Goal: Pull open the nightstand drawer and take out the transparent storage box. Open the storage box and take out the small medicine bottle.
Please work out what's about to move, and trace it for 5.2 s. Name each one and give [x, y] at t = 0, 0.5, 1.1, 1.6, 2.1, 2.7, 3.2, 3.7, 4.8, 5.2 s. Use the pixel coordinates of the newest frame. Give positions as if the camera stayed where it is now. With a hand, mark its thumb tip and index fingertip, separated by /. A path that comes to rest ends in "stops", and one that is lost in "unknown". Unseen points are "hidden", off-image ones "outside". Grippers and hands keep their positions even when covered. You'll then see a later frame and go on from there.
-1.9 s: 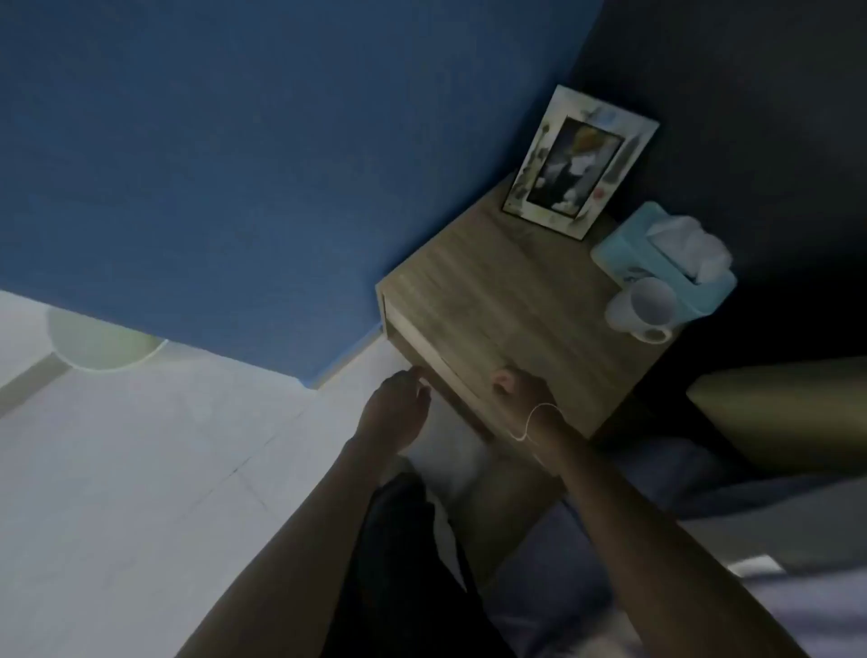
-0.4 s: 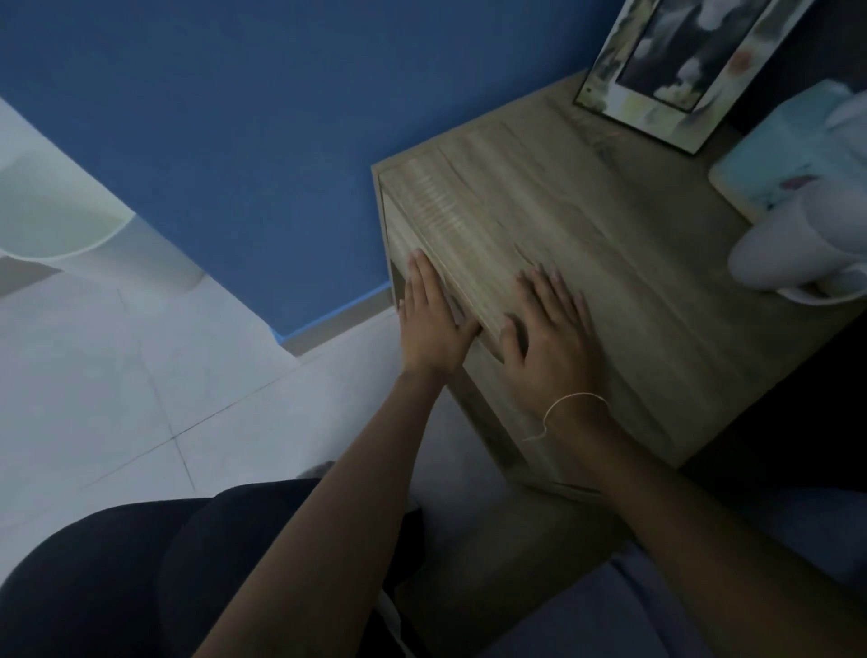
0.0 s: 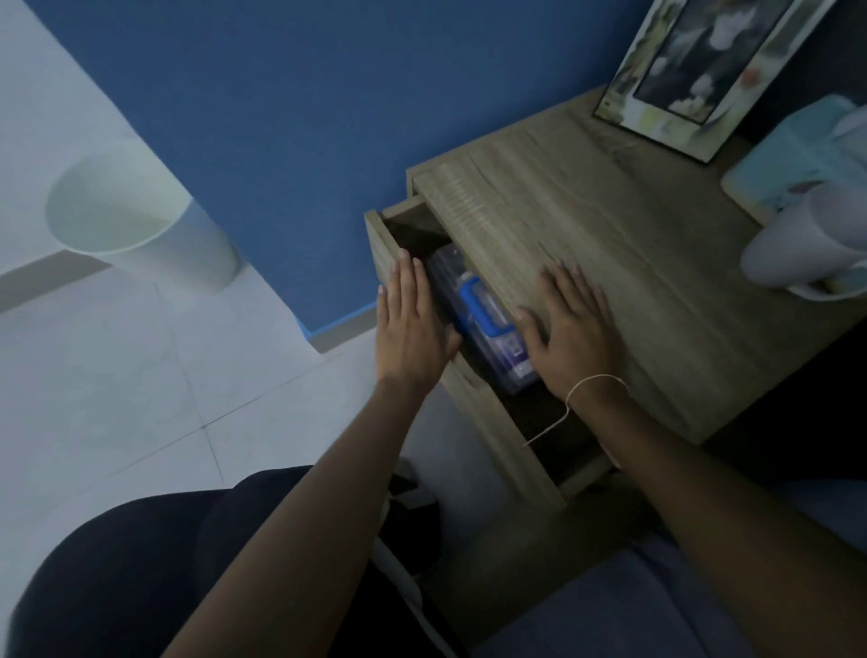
wooden nightstand drawer: [474, 373] [452, 388] [436, 391] stops
transparent storage box with blue handle: [485, 320] [485, 320] [485, 320] [485, 320] [423, 350] [476, 258] [566, 262] [577, 216] [567, 154] [569, 151]
left hand: [459, 319]/[415, 259] [370, 338]/[350, 291] [341, 359]/[314, 310] [410, 303]/[393, 272] [418, 290]/[393, 279] [450, 153]/[402, 144] [532, 199]/[474, 176] [557, 229]/[543, 166] [537, 146]/[539, 191] [550, 175]/[538, 193]
right hand: [525, 307]/[545, 269] [532, 307]/[548, 270] [535, 309]/[547, 273] [419, 398]/[435, 349] [402, 435]/[444, 348] [478, 377]/[535, 242] [598, 343]/[620, 222] [580, 270]/[624, 192] [607, 185]/[662, 126] [612, 186]/[660, 131]

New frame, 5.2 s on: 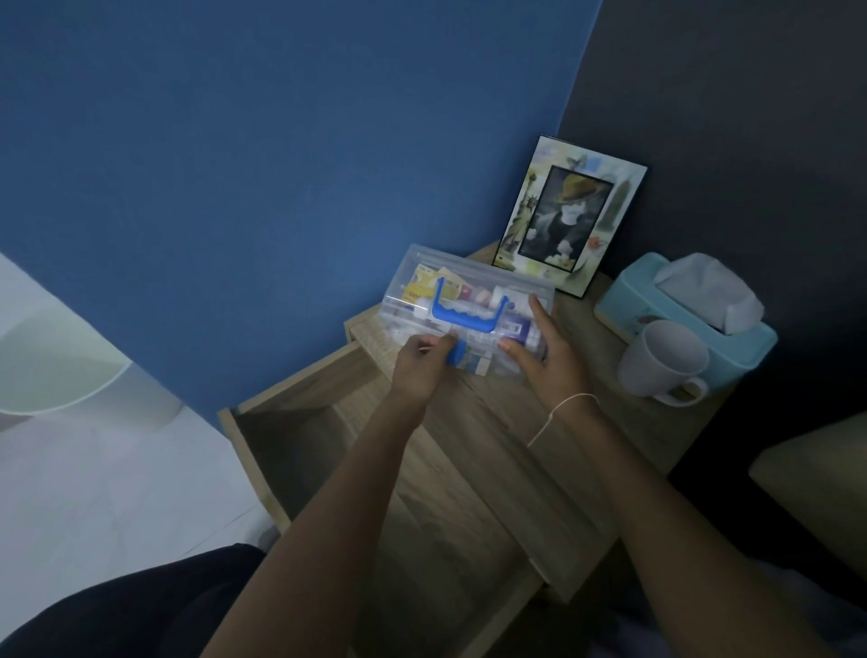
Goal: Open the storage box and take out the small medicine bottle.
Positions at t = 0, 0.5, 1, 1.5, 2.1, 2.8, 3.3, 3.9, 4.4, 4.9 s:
small clear medicine bottle: hidden hidden [483, 305] [483, 305] [483, 305] hidden hidden [485, 475] [495, 515] [507, 508]
pink bottle cap: hidden hidden [485, 304] [485, 304] [485, 304] hidden hidden [483, 475] [504, 516] [512, 505]
left hand: [454, 333]/[448, 344] [403, 317]/[383, 277] [419, 298]/[409, 261] [426, 303]/[409, 268] [438, 338]/[426, 303] [490, 305]/[493, 296] [504, 317]/[492, 298] [498, 507]/[493, 478] [514, 561]/[520, 510] [544, 548]/[516, 508]
right hand: [501, 340]/[529, 296] [516, 336]/[563, 300] [540, 262]/[593, 222] [524, 281]/[572, 248] [533, 363]/[553, 330] [506, 451]/[532, 410] [506, 451]/[532, 414] [506, 446]/[492, 455] [516, 497]/[469, 501] [537, 510]/[492, 500]

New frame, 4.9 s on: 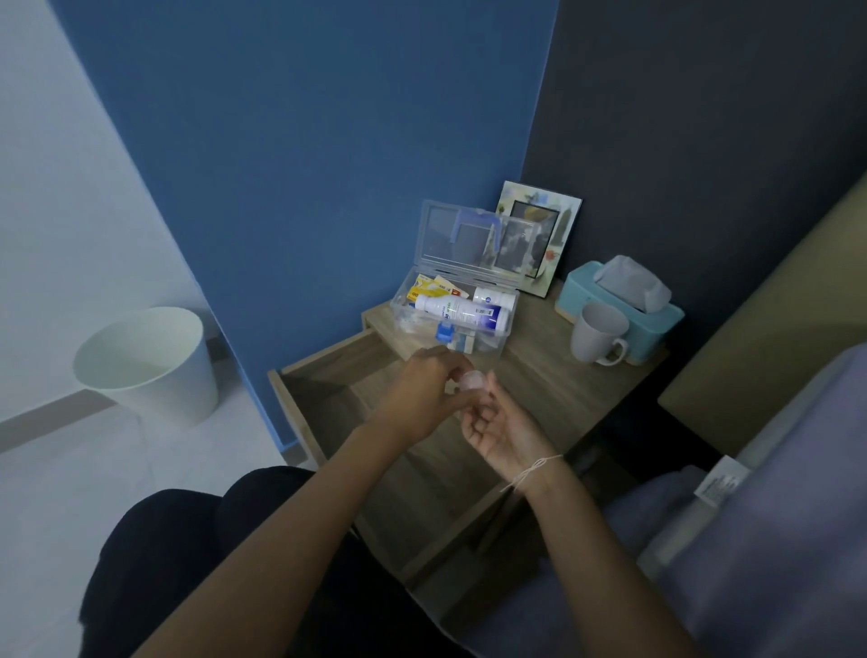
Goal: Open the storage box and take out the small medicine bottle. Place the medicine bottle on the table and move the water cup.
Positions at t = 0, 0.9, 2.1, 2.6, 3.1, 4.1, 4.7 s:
small clear medicine bottle: [469, 384] [477, 374] [503, 382] [517, 414] [520, 428] stops
pink bottle cap: [471, 380] [479, 367] [484, 363] [486, 399] [494, 414] stops
left hand: [487, 392]/[472, 376] [480, 379]/[483, 356] [484, 376]/[488, 358] [493, 398]/[489, 396] [498, 420]/[496, 404] [479, 385]/[470, 363] [478, 385]/[469, 363]
right hand: [485, 375]/[460, 380] [491, 373]/[478, 361] [511, 383]/[497, 370] [505, 418]/[514, 406] [513, 435]/[519, 421] [589, 336]/[620, 336] [573, 343]/[577, 355]

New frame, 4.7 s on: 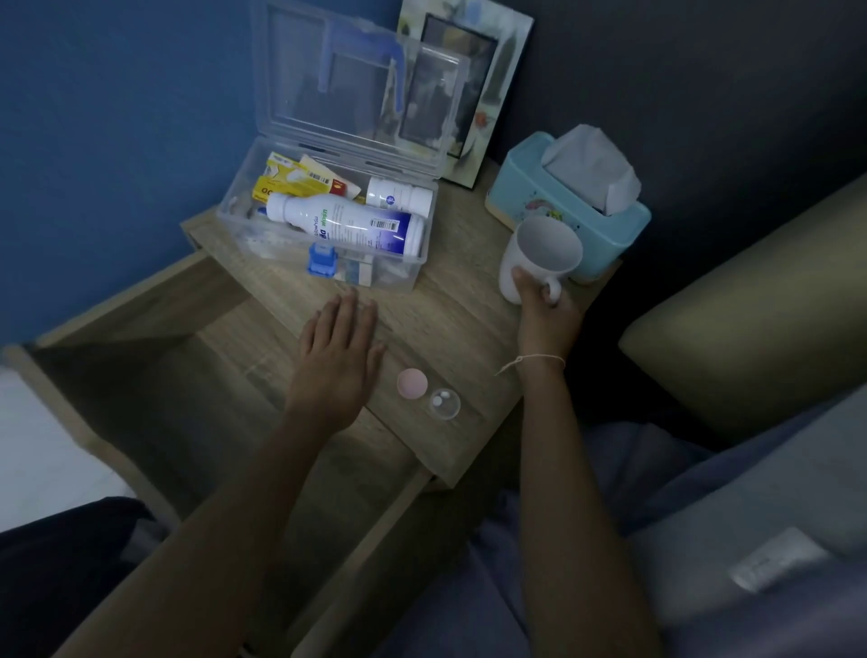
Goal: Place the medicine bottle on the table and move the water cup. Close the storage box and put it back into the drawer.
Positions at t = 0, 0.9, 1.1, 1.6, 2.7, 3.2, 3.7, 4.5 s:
white mug: [540, 261] [481, 337] [480, 338] [474, 342] stops
left hand: [382, 345]/[368, 304] [375, 344]/[366, 306] [370, 351]/[359, 318] [316, 379]/[308, 335] outside [264, 181]/[226, 156] [275, 202]/[238, 154] [315, 232]/[292, 188]
right hand: [516, 270]/[522, 290] [458, 367]/[494, 372] [451, 379]/[486, 373] [470, 402]/[515, 374] [453, 37]/[430, 59] [389, 230]/[410, 185] [387, 241]/[409, 195] [386, 241]/[403, 192]

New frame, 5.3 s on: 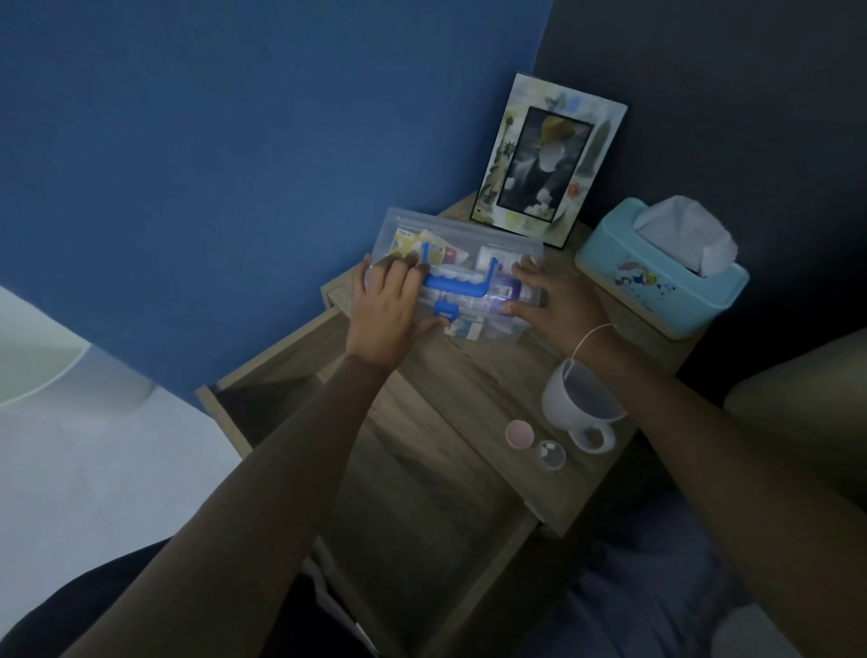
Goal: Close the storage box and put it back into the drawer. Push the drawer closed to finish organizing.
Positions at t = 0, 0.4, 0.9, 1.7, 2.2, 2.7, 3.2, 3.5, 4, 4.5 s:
transparent storage box with blue handle: [455, 275] [456, 275] [454, 275] [452, 277] [351, 401] [357, 458] [367, 450] [353, 461] stops
left hand: [445, 317]/[418, 269] [449, 303]/[417, 269] [436, 318]/[413, 244] [406, 248]/[386, 237] [288, 338]/[264, 302] [306, 399]/[301, 365] [343, 419]/[318, 374] [350, 423]/[325, 376] [329, 426]/[307, 380] [266, 404]/[207, 392]
right hand: [500, 308]/[514, 264] [501, 307]/[515, 263] [486, 316]/[517, 253] [493, 258]/[513, 269] [385, 447]/[418, 374] [362, 519]/[435, 456] [369, 510]/[434, 456] [378, 481]/[416, 432] [369, 462]/[382, 420] [403, 350]/[400, 319]

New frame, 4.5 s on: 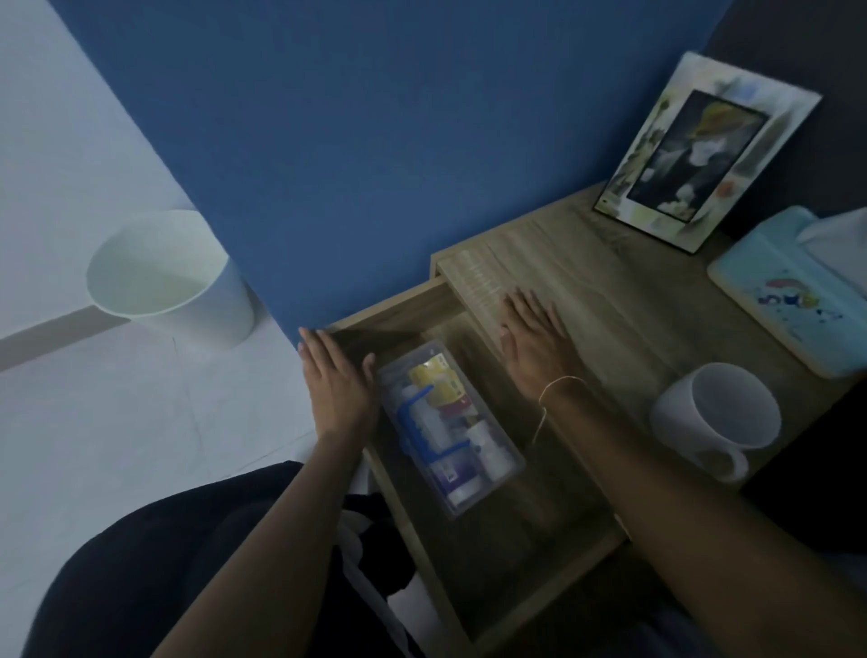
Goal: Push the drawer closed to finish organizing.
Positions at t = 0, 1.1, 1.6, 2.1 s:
wooden nightstand drawer: [454, 454] [503, 430] [504, 403] [504, 402]
left hand: [368, 356]/[318, 334] [423, 338]/[430, 324] [458, 337]/[467, 312] [483, 313]/[481, 280]

